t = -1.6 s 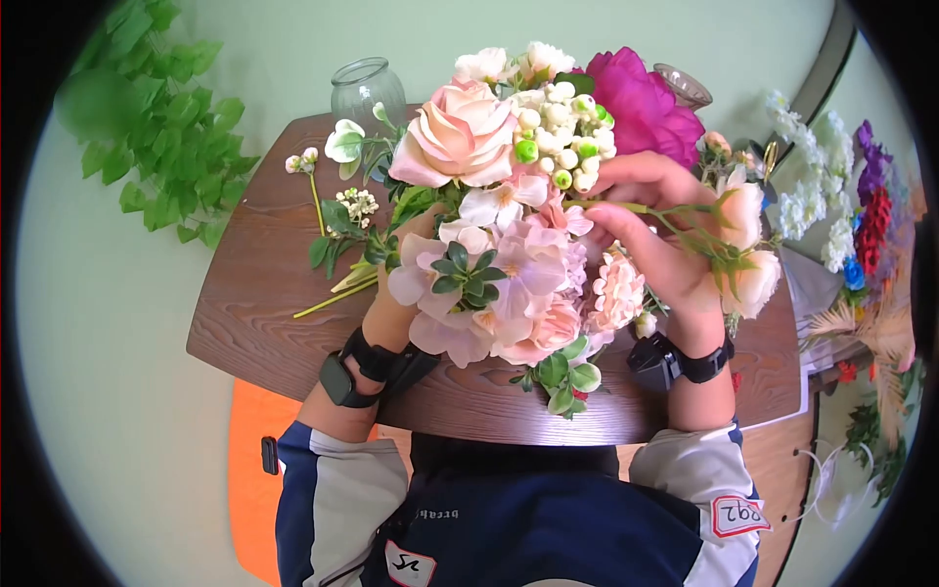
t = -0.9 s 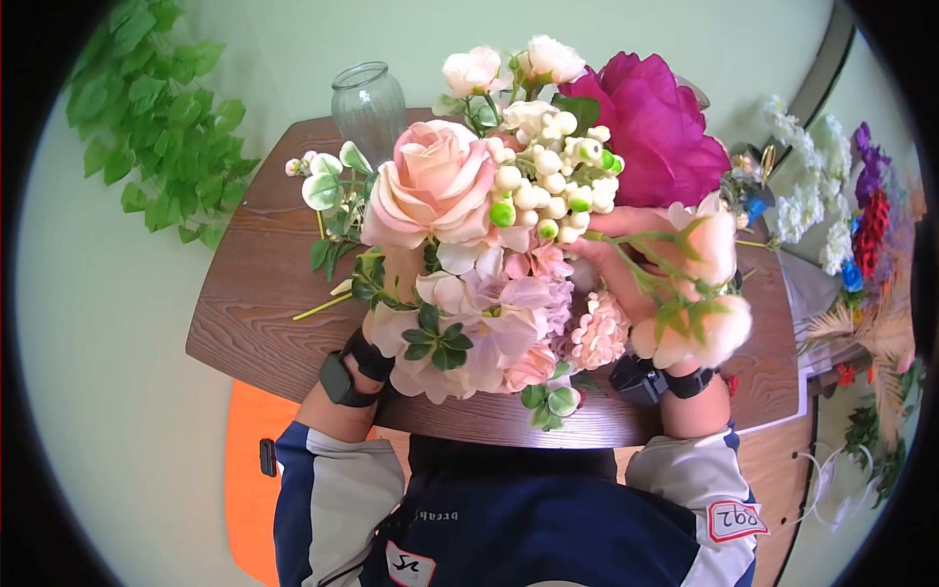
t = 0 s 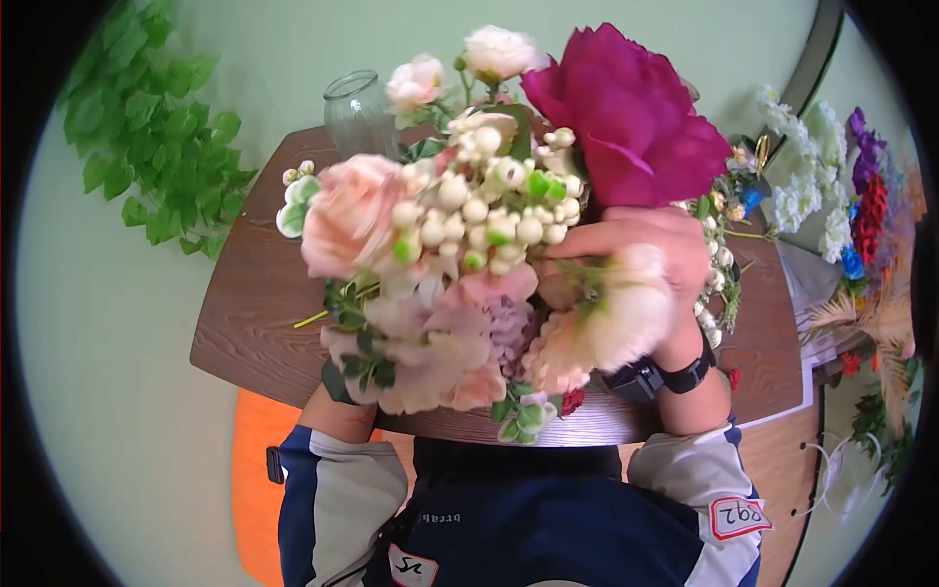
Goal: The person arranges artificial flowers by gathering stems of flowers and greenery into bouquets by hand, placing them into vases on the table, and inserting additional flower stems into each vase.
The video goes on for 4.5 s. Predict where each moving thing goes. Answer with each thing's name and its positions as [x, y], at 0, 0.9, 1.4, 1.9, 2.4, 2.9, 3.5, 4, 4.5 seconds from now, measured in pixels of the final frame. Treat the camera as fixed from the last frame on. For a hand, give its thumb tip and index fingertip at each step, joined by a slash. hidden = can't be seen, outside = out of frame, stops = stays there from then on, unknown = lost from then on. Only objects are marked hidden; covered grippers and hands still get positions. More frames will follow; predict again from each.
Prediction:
mixed bouquet with magenta peony: [491, 227] [492, 222] [505, 239] [455, 214] [394, 190] [401, 207] [166, 191] [146, 117] [116, 142]
pale pink flower sprig: [616, 305] [565, 266] [533, 304] [451, 261] [343, 172] [340, 225] hidden hidden hidden
pale green ribbed glass vase: [359, 114] [359, 114] [359, 114] [359, 114] [359, 114] [359, 114] [359, 114] [360, 125] [361, 81]
left hand: [400, 304]/[416, 286] [400, 274]/[404, 262] [399, 282]/[399, 273] [381, 266]/[377, 263] [376, 257]/[370, 262] [363, 201]/[357, 213] [232, 181]/[232, 201] [254, 113]/[235, 137] [226, 123]/[205, 156]
right hand: [563, 279]/[561, 248] [575, 287]/[581, 269] [581, 301]/[568, 279] [690, 242]/[724, 171] [452, 386]/[422, 241] [571, 205]/outside [439, 155]/[438, 47] [354, 108]/[364, 89] [376, 46]/[394, 36]

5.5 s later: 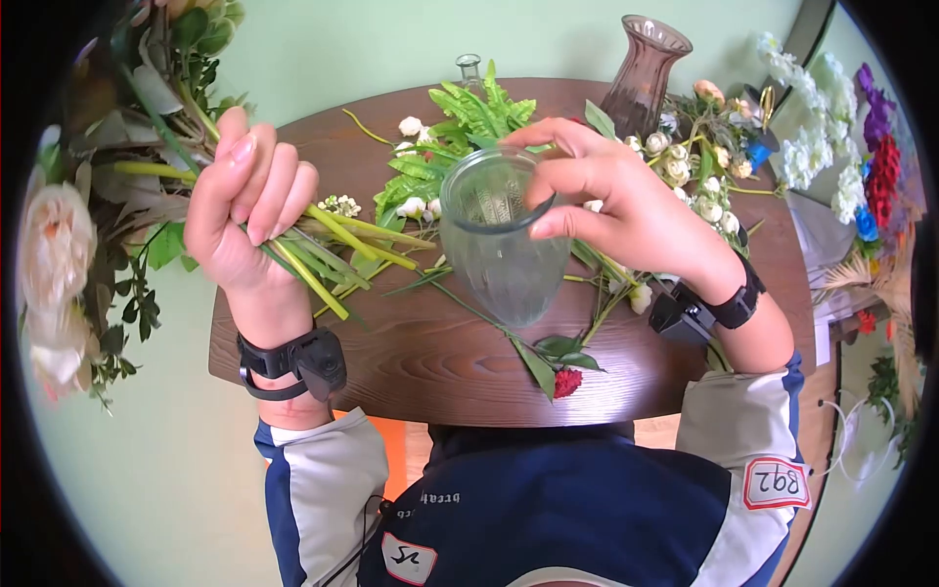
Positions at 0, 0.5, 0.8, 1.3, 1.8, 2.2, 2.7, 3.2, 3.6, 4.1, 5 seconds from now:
mixed bouquet with magenta peony: [103, 191] [129, 35] hidden [112, 165] [96, 143] [140, 117] [263, 176] [346, 136] [360, 92] [443, 146] [493, 160]
pale pink flower sprig: hidden hidden hidden hidden hidden hidden hidden hidden hidden [255, 7] [377, 69]
pale green ribbed glass vase: [505, 238] [532, 252] [538, 245] [528, 247] [512, 241] [512, 241] [512, 241] [512, 241] [541, 253] hidden hidden
left hand: [238, 137]/[220, 177] outside/[325, 24] outside/[342, 12] [374, 84]/[335, 123] [287, 99]/[274, 136] [394, 55]/[359, 88] [470, 83]/[446, 116] [474, 138]/[449, 139] [468, 134]/[447, 141] [481, 222]/[471, 203] [425, 271]/[410, 234]
right hand: [535, 236]/[539, 208] [565, 286]/[580, 245] [559, 288]/[581, 178] [551, 281]/[582, 134] [480, 277]/[489, 133] [477, 240]/[474, 154] [485, 238]/[481, 162] [504, 213]/[512, 183] [502, 200]/[513, 143] [493, 211]/[490, 153] [529, 270]/[521, 230]

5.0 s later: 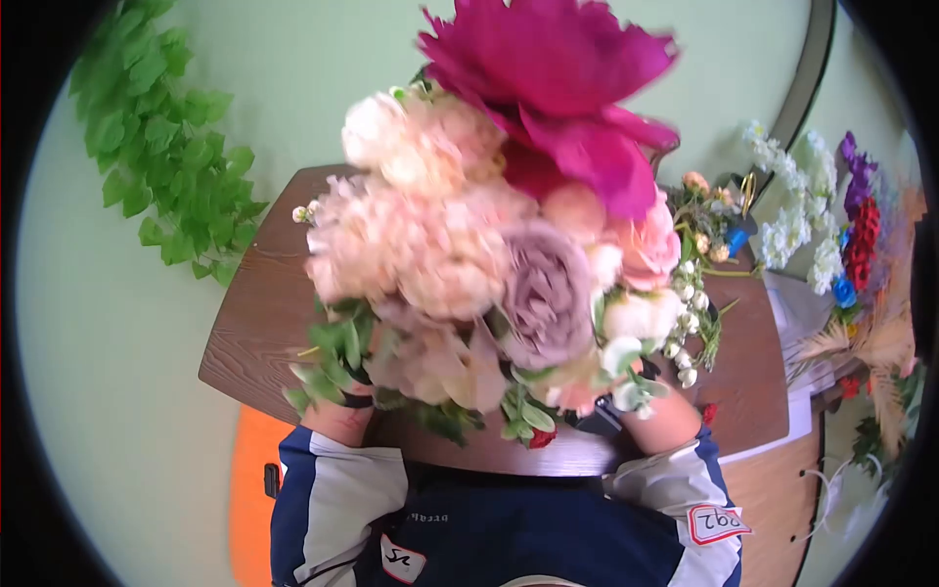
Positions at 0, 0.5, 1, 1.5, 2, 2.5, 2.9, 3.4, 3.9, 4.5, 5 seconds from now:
mixed bouquet with magenta peony: [499, 235] [501, 231] [469, 155] [471, 160] [345, 155] [281, 102] [296, 103] [317, 119] [334, 122] [344, 119] [354, 128]
pale pink flower sprig: [418, 142] [437, 165] [437, 83] [439, 80] hidden hidden hidden hidden hidden hidden [309, 84]
pale green ribbed glass vase: hidden hidden [484, 284] [476, 293] [417, 253] [341, 185] [338, 178] [355, 196] [372, 213] [374, 212] [378, 220]
red flower stem with leaf: [709, 414] [709, 414] [709, 414] [709, 414] [709, 414] [709, 414] [709, 414] [709, 414] [709, 414] [741, 384] [827, 227]
left hand: [431, 318]/[422, 287] [464, 308]/[451, 273] [476, 296]/[455, 249] [481, 298]/[462, 255] [437, 275]/[405, 232] [363, 209]/[335, 174] [350, 200]/[334, 170] [359, 225]/[354, 201] [372, 245]/[368, 219] [377, 248]/[370, 232] [380, 253]/[370, 237]
right hand: [518, 329]/[514, 295] [512, 354]/[509, 324] [485, 271]/[487, 238] [489, 296]/[492, 268] [499, 315]/[498, 246] [526, 331]/[526, 287] [557, 320]/[574, 295] [548, 311]/[565, 293] [736, 352]/[746, 323] [753, 392]/[760, 382] [821, 243]/[827, 230]

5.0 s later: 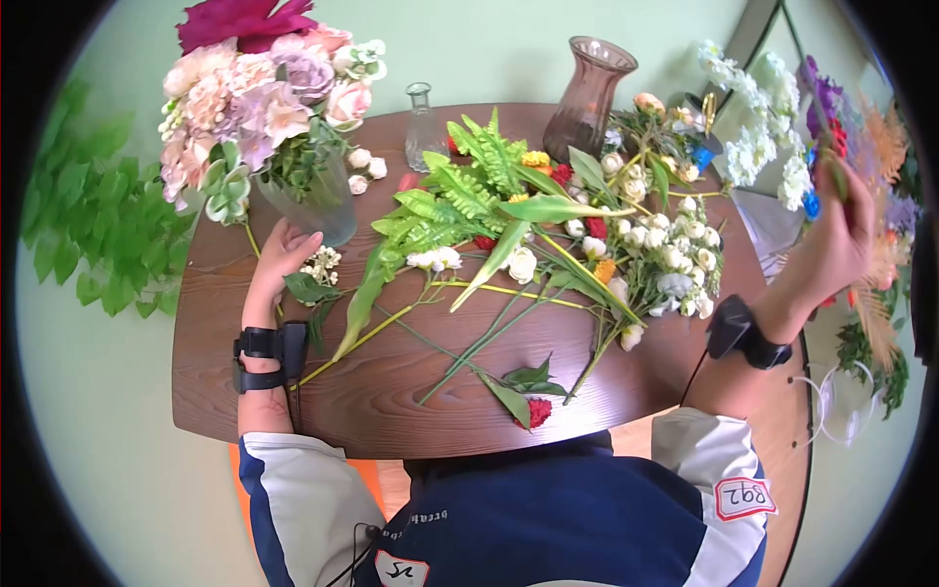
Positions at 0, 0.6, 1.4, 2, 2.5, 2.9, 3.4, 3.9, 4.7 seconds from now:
pale green ribbed glass vase: [310, 201] [307, 206] [307, 206] [307, 206] [312, 214] [315, 216] [322, 237] stops
red flower stem with leaf: [835, 154] [564, 211] [593, 284] outside outside [241, 14] outside outside [264, 43]
left hand: [319, 238]/[305, 222] [364, 295]/[358, 278] [414, 316]/[422, 299] [327, 242]/[328, 216] [326, 224]/[270, 193] [328, 224]/[296, 195] [329, 247]/[298, 209] [328, 246]/[310, 222] [329, 244]/[315, 228]
right hand: [824, 169]/[830, 156] [534, 247]/[534, 219] [487, 321]/[482, 306] [533, 28]/[496, 43] outside outside [277, 22]/[306, 8] outside [264, 66]/outside

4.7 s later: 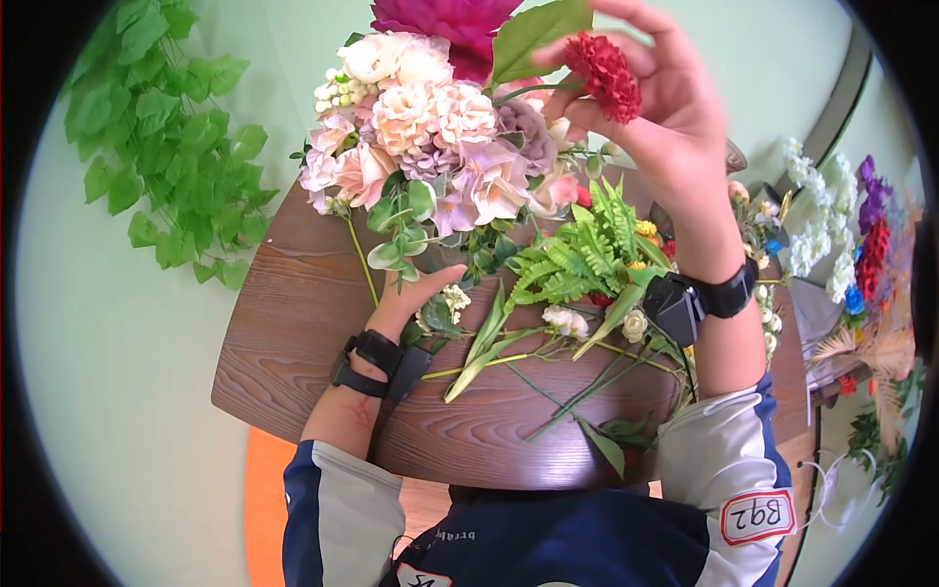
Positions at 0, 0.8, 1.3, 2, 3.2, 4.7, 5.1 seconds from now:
pale green ribbed glass vase: [445, 258] [447, 257] [447, 255] [447, 253] [444, 254] [442, 258] [480, 266]
red flower stem with leaf: [590, 78] [600, 39] [559, 30] [544, 30] [544, 38] [517, 43] outside
left hand: [458, 267]/[441, 247] [459, 268]/[439, 246] [461, 268]/[439, 245] [467, 269]/[436, 233] [464, 268]/[432, 235] [451, 274]/[421, 229] [281, 190]/[262, 246]
right hand: [574, 98]/[575, 16] [540, 55]/[537, 36] [622, 132]/[623, 76] [540, 97]/[523, 86] [535, 124]/[546, 123] [524, 109]/[529, 103] [563, 42]/[557, 24]

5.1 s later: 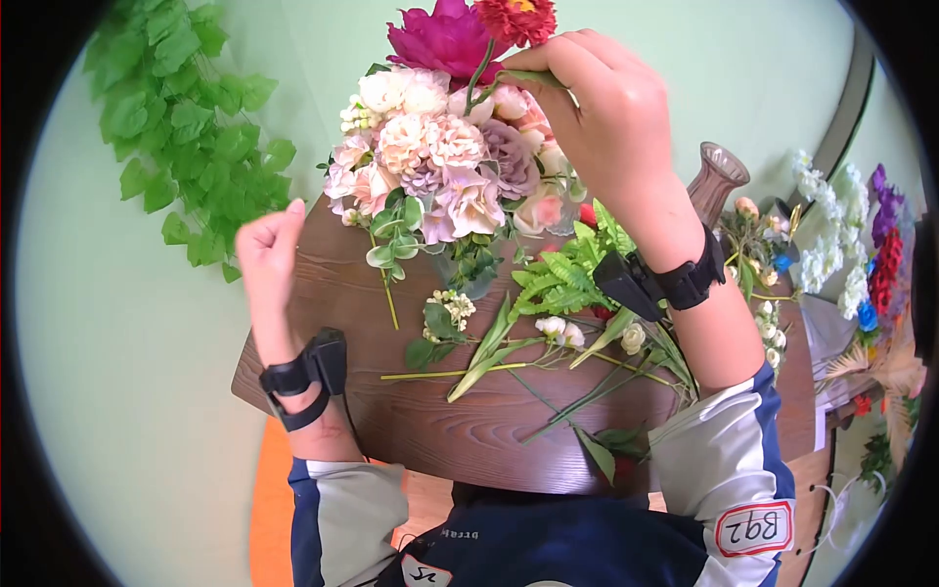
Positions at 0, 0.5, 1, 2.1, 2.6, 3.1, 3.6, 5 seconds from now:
red flower stem with leaf: [508, 29] [490, 25] [470, 33] [453, 41] [470, 47] [496, 46] [513, 49] [444, 32]
left hand: [306, 204]/[288, 250] [465, 83]/[460, 75] [464, 82]/[454, 76] [463, 87]/[454, 81] [476, 92]/[464, 85] [467, 99]/[463, 87] [470, 86]/[475, 60] [465, 80]/[451, 80]
right hand: [531, 77]/[522, 63] [534, 95]/[527, 84] [496, 114]/[495, 100] [488, 128]/[503, 139] [494, 135]/[507, 144] [498, 142]/[507, 135] [569, 110]/[569, 97] [491, 117]/[507, 120]

